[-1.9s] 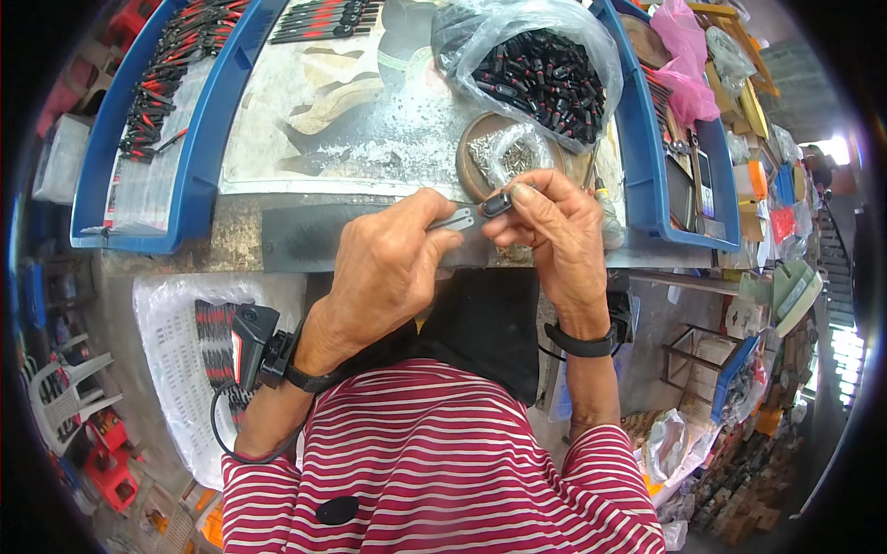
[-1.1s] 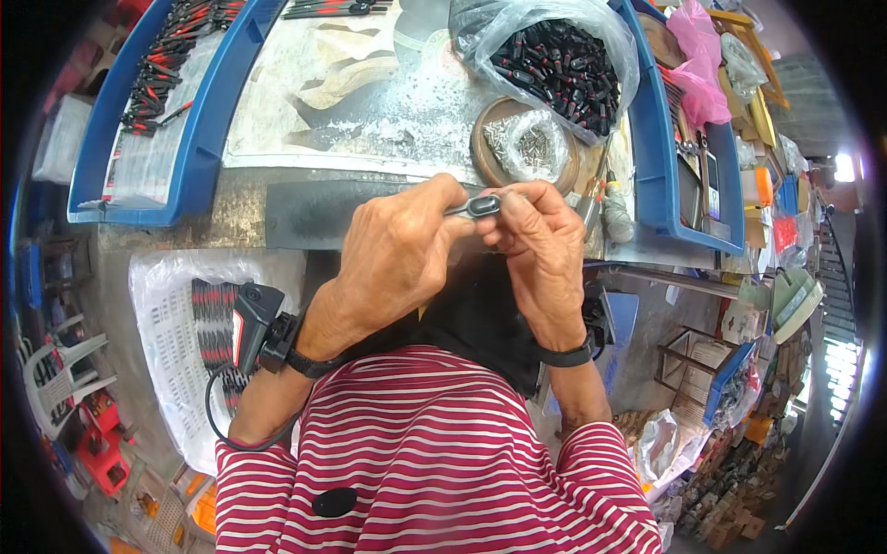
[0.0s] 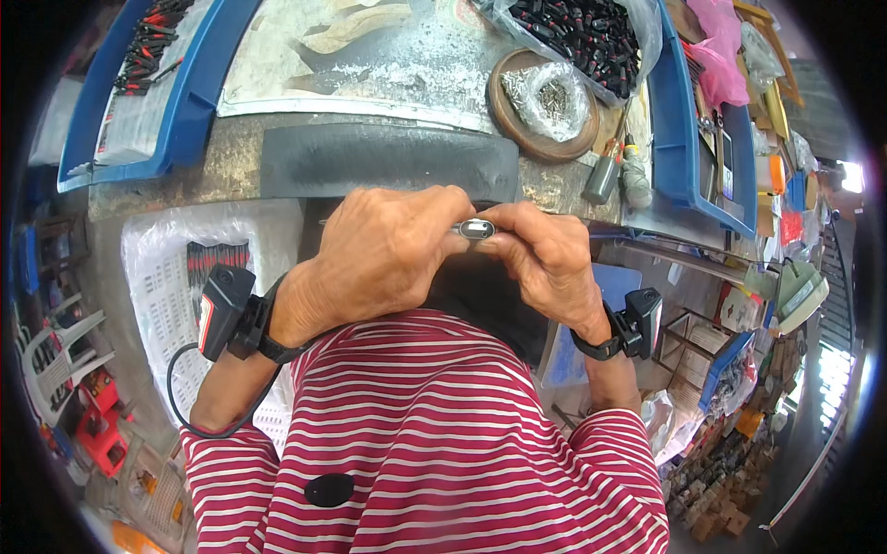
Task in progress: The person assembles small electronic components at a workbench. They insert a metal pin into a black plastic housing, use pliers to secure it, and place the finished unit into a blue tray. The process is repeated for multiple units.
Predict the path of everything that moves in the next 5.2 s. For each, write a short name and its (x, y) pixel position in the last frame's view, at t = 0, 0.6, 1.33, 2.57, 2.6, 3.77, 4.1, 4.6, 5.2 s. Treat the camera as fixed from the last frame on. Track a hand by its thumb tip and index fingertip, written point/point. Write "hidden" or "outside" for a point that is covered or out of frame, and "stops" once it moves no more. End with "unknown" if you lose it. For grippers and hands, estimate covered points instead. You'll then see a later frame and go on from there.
black and red plastic handle with grey slotted end: (456, 229) hidden hidden hidden hidden (448, 169) (445, 167) (466, 144) (475, 128)
small black plastic housing with thin tip: (478, 229) (469, 243) (467, 256) (475, 274) (475, 274) (479, 169) (482, 161) (492, 133) (497, 118)
left hand: (455, 243)/(457, 220) (452, 258)/(454, 236) (457, 269)/(441, 255) (459, 285)/(452, 267) (460, 286)/(453, 268) (460, 185)/(463, 157) (469, 176)/(468, 153) (468, 154)/(476, 140) (486, 133)/(485, 118)
right hand: (483, 242)/(489, 223) (474, 261)/(476, 240) (475, 266)/(479, 258) (481, 284)/(480, 261) (482, 284)/(480, 262) (558, 116)/(559, 112) (548, 109)/(550, 107) (561, 105)/(558, 100) (557, 106)/(559, 107)

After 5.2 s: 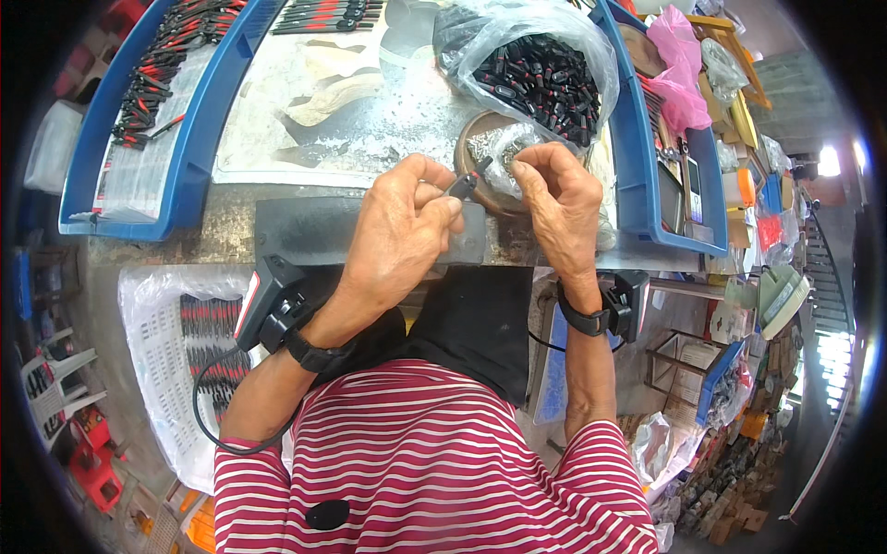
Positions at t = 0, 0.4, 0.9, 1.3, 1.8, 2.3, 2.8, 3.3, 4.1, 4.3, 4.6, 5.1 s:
black and red plastic handle with grey slotted end: (443, 197) (442, 195) (448, 201) (456, 204) (452, 221) (439, 244) (426, 268) (427, 269) (418, 255) (418, 254) (428, 233) (437, 215)
small black plastic housing with thin tip: (463, 186) (467, 181) (471, 188) (474, 194) (474, 211) (467, 227) (463, 236) (466, 236) (442, 224) (443, 221) (447, 214) (452, 205)
left hand: (454, 201)/(453, 186) (452, 199)/(451, 185) (456, 203)/(457, 190) (459, 210)/(459, 191) (457, 226)/(461, 207) (460, 236)/(458, 231) (452, 224)/(448, 238) (455, 225)/(452, 247) (437, 222)/(430, 228) (435, 222)/(429, 226) (441, 220)/(437, 218) (448, 218)/(444, 207)
right hand: (519, 166)/(521, 166) (525, 164)/(526, 166) (487, 198)/(496, 192) (483, 205)/(495, 202) (481, 215)/(480, 185) (481, 213)/(465, 210) (476, 217)/(457, 224) (475, 220)/(463, 224) (513, 164)/(516, 156) (514, 158)/(514, 153) (525, 158)/(521, 157) (533, 169)/(527, 168)

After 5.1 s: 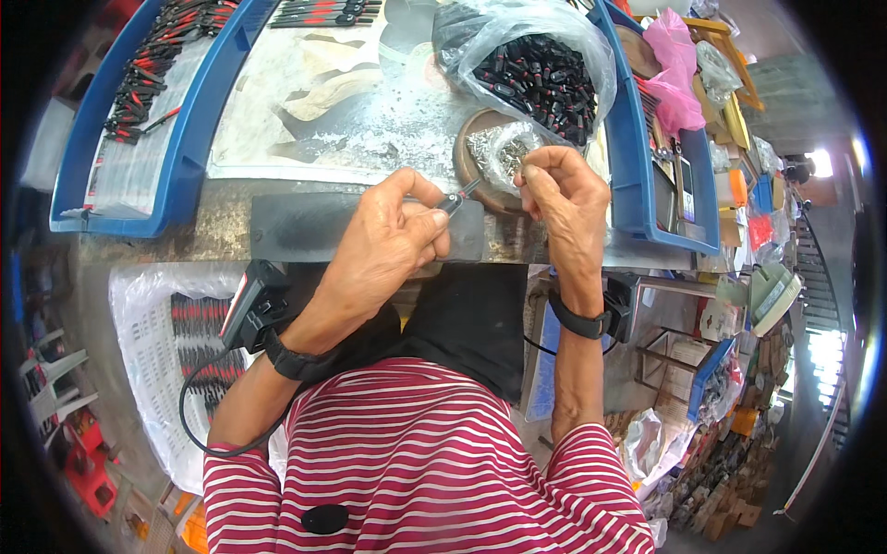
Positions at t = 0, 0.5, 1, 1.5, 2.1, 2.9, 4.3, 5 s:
black and red plastic handle with grey slotted end: (437, 212) (439, 209) hidden hidden (408, 260) (413, 268) (417, 282) (399, 265)
small black plastic housing with thin tip: (452, 202) (453, 202) (448, 204) (449, 216) (447, 226) (448, 231) (452, 246) (413, 252)
left hand: (448, 214)/(444, 203) (449, 215)/(444, 206) (439, 219)/(440, 212) (442, 219)/(440, 221) (438, 222)/(425, 240) (440, 224)/(431, 244) (448, 241)/(438, 254) (405, 270)/(408, 247)
right hand: (532, 167)/(525, 166) (472, 198)/(477, 187) (463, 199)/(475, 187) (465, 198)/(446, 199) (456, 205)/(439, 216) (460, 209)/(447, 223) (463, 227)/(450, 235) (563, 210)/(582, 201)

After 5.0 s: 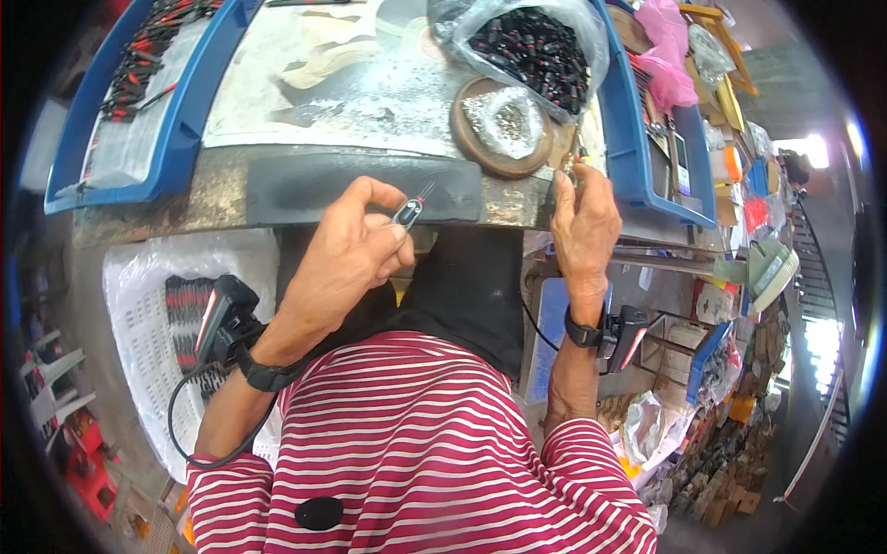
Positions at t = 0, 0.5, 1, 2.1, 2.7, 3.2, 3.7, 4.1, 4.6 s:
black and red plastic handle with grey slotted end: (396, 224) (389, 223) (391, 223) (392, 220) (394, 219) (392, 218) (391, 219) (382, 263) (392, 262)
small black plastic housing with thin tip: (410, 211) (397, 210) (399, 210) (399, 208) (402, 207) (399, 208) (399, 207) (415, 213) (429, 218)
long screwdriver with dark grey handle: (571, 163) (581, 173) (532, 199) (451, 197) (500, 184) (479, 197) (537, 183) (571, 186) (576, 166)
left hand: (402, 228)/(405, 207) (396, 228)/(389, 198) (400, 226)/(394, 194) (403, 224)/(399, 198) (403, 225)/(397, 198) (401, 225)/(397, 202) (400, 224)/(397, 196) (394, 209)/(408, 206) (407, 208)/(415, 211)
right hand: (560, 176)/(578, 167) (572, 190)/(593, 172) (543, 257)/(519, 163) (419, 198)/(435, 172) (467, 179)/(484, 156) (444, 191)/(455, 166) (506, 181)/(514, 167) (555, 184)/(576, 175) (563, 171)/(586, 170)

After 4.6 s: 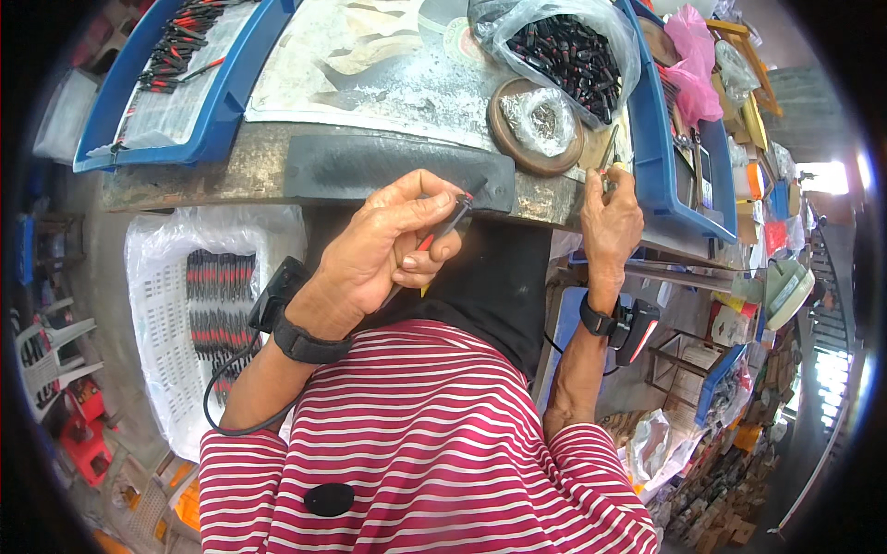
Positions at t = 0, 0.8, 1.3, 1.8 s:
black and red plastic handle with grey slotted end: (425, 242) (443, 267) stops
small black plastic housing with thin tip: (464, 202) (482, 233) stops
left hand: (444, 191)/(452, 195) (471, 223)/(456, 242) stops
right hand: (591, 174)/(613, 175) (503, 206)/(475, 227) (496, 200)/(472, 228) (494, 199)/(471, 221)

